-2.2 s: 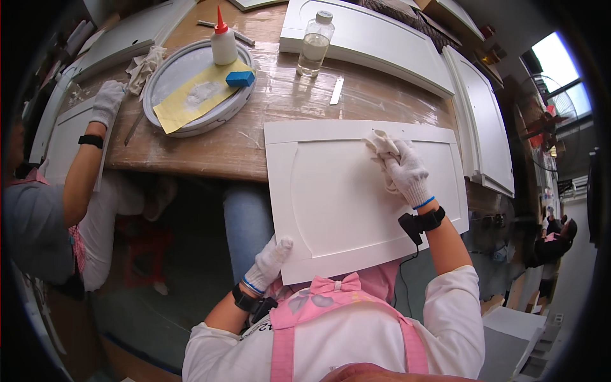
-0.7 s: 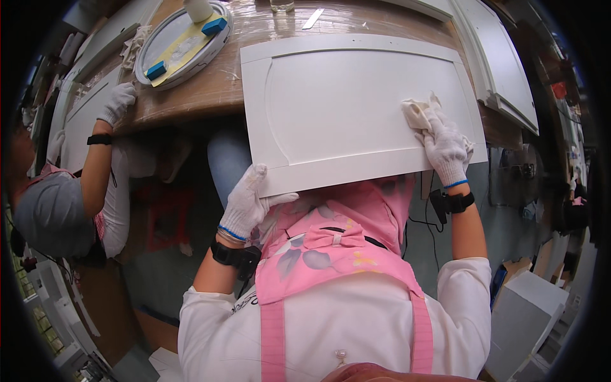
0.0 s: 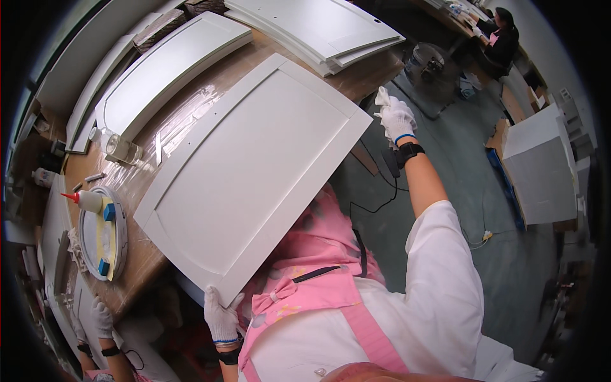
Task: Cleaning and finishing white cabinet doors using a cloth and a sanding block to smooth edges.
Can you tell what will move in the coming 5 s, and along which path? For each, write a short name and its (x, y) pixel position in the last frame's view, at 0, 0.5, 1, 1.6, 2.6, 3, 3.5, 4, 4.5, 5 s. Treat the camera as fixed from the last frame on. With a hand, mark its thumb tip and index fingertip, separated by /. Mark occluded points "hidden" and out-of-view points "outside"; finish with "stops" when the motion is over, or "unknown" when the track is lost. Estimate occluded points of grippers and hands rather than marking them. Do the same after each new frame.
white panelled cabinet door: (256, 170) (244, 168) (235, 179) (182, 150) (247, 188) (244, 192) (230, 198) (220, 196) stops
off-white cloth rag: (384, 98) (334, 97) (305, 93) (371, 76) (400, 136) (263, 118) (175, 190) (196, 266) (190, 187) (197, 196)
left hand: (205, 289)/(211, 280) (206, 284)/(209, 275) (190, 281)/(190, 276) (126, 263)/(117, 258) (189, 287)/(192, 274) (190, 283)/(198, 269) (191, 284)/(200, 268) (185, 282)/(200, 264) (188, 285)/(200, 268) (193, 285)/(204, 269)
right hand: (371, 111)/(376, 96) (345, 108)/(339, 90) (300, 89)/(301, 87) (394, 36)/(372, 29) (405, 121)/(402, 116) (259, 129)/(268, 108) (194, 190)/(183, 173) (224, 279)/(202, 274) (214, 175)/(214, 162) (169, 148)/(174, 142)

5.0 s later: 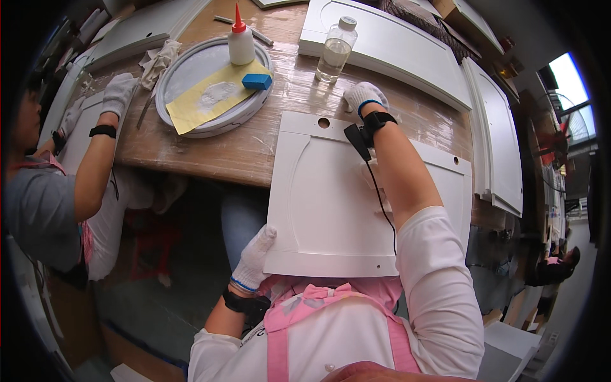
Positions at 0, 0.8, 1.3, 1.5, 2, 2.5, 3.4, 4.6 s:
white panelled cabinet door: (372, 201) (365, 194) (362, 198) (351, 196) (354, 203) (352, 202) (354, 204) (362, 200)
thin metal scraper blade: (350, 101) (344, 106) (341, 95) (327, 141) (298, 222) (298, 220) (299, 233) (309, 240)
left hand: (268, 228)/(284, 222) (272, 232)/(285, 223) (269, 231)/(285, 225) (263, 233)/(281, 228) (267, 243)/(285, 238) (267, 242)/(284, 237) (267, 241)/(283, 235) (260, 237)/(249, 216)
right hand: (350, 103)/(354, 102) (356, 105)/(347, 97) (352, 99)/(350, 94) (337, 152)/(329, 150) (316, 223)/(300, 216) (319, 220)/(297, 214) (316, 230)/(298, 224) (323, 236)/(314, 225)

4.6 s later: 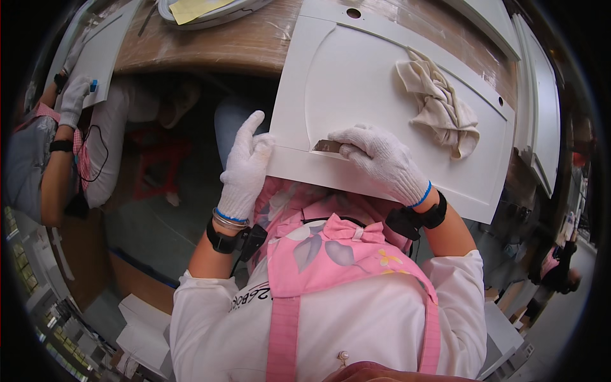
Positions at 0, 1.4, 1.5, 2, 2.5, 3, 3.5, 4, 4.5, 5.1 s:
white panelled cabinet door: (401, 110) (400, 114) (400, 114) (400, 114) (400, 114) (404, 119) (404, 121) (401, 122) (403, 127) (401, 119)
thin metal scraper blade: (329, 146) (321, 151) (320, 150) (320, 152) (320, 152) (411, 156) (405, 146) (404, 169) (376, 189) (481, 204)
left hand: (268, 139)/(257, 115) (264, 141)/(262, 124) (264, 141)/(262, 124) (266, 140)/(263, 125) (267, 141)/(262, 125) (272, 135)/(269, 117) (273, 131)/(270, 114) (270, 129)/(267, 115) (263, 126)/(267, 120) (257, 125)/(262, 119)
right hand: (348, 145)/(339, 130) (348, 158)/(330, 144) (347, 159)/(329, 144) (344, 160)/(328, 143) (346, 160)/(331, 143) (413, 174)/(409, 150) (418, 159)/(417, 137) (417, 178)/(406, 162) (392, 198)/(391, 185) (479, 216)/(486, 207)

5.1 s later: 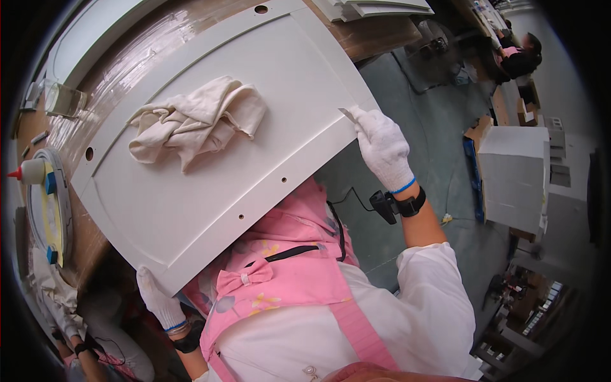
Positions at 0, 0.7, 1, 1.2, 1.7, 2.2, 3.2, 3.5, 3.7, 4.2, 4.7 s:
thin metal scraper blade: (347, 114) (345, 118) (330, 129) (355, 108) (354, 111) (360, 111) (358, 117) (359, 116) (342, 129) (357, 120) (345, 127)
left hand: (143, 269)/(146, 255) (144, 273)/(143, 265) (146, 275)/(146, 264) (147, 279)/(145, 269) (148, 278)/(146, 264) stops
right hand: (360, 125)/(357, 109) (359, 129)/(347, 116) (349, 130)/(336, 121) (367, 110)/(361, 105) (362, 113)/(356, 112) (367, 111)/(364, 110) (366, 120)/(365, 118) (367, 120)/(363, 116) (355, 130)/(351, 126) (365, 126)/(359, 120) (356, 132)/(349, 125)

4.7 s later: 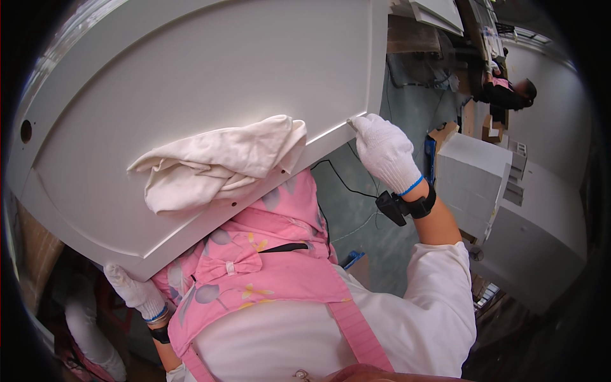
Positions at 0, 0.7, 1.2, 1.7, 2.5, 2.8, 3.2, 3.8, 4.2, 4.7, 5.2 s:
thin metal scraper blade: (352, 124) (358, 122) (349, 126) (353, 124) (339, 134) (333, 137) (326, 141) (327, 138) (327, 140) (321, 144) (357, 96)
right hand: (363, 133)/(356, 123) (367, 128)/(362, 121) (363, 127)/(356, 123) (367, 126)/(359, 122) (349, 137)/(345, 132) (346, 141)/(341, 137) (339, 145)/(334, 139) (339, 145)/(334, 139) (339, 145)/(336, 140) (334, 149)/(327, 144) (362, 100)/(354, 91)

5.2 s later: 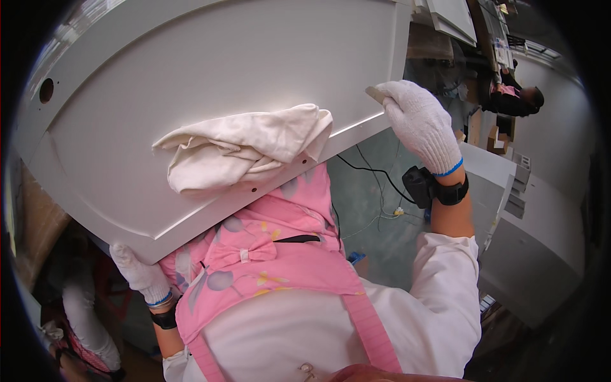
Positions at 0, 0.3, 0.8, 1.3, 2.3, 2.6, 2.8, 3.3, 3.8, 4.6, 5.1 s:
white panelled cabinet door: (224, 81) (214, 98) (221, 89) (221, 92) (253, 82) (263, 71) (254, 75) (231, 82) (212, 90) (190, 102) (185, 110)
off-white cloth rag: (245, 148) (245, 148) (235, 152) (428, 119) (369, 149) (400, 161) (404, 170) (362, 147) (416, 94) (300, 107) (214, 189)
thin metal scraper blade: (377, 95) outside outside outside outside hidden hidden hidden hidden hidden hidden
left hand: (117, 247)/(122, 230) (123, 244)/(128, 231) (121, 242)/(128, 227) (117, 240)/(121, 225) (95, 248)/(98, 223) (96, 247)/(89, 228) (103, 241)/(90, 227) (103, 252)/(93, 249) (100, 267)/(103, 247) (94, 251)/(105, 227) (99, 251)/(109, 228)
right hand: (383, 99)/(375, 90) outside (240, 142)/(228, 64) (414, 124)/(421, 109) (403, 137)/(388, 124) (425, 177)/(404, 146) (424, 178)/(406, 147) (394, 126)/(376, 112) (395, 117)/(408, 99) (287, 154)/(278, 120) (217, 214)/(191, 196)

